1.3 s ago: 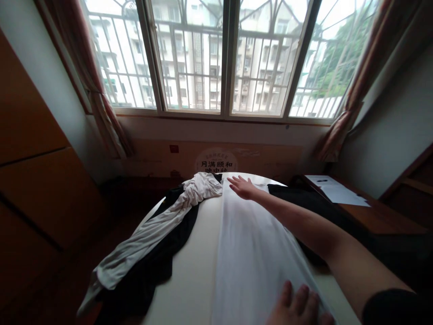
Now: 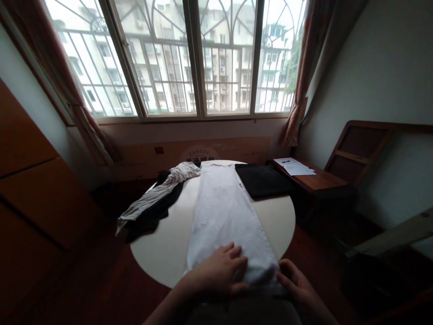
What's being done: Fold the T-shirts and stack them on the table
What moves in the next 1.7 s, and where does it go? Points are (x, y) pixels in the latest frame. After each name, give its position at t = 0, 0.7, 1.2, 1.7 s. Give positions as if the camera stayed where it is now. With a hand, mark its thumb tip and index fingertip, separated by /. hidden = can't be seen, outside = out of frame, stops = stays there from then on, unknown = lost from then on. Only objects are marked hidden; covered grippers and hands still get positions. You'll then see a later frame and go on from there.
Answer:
left hand: (245, 296)/(249, 264) (274, 308)/(268, 271) (276, 312)/(272, 285) (261, 279)/(267, 273)
right hand: (276, 272)/(273, 273) (276, 272)/(268, 281) (273, 272)/(270, 293) (280, 267)/(272, 286)

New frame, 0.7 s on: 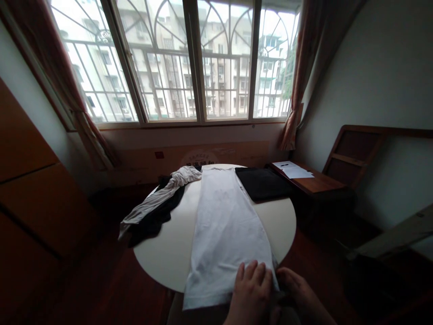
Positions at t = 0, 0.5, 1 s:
left hand: (279, 308)/(272, 271) (281, 311)/(276, 284) (266, 279)/(271, 273)
right hand: (280, 272)/(272, 282) (277, 272)/(274, 294) (284, 266)/(276, 286)

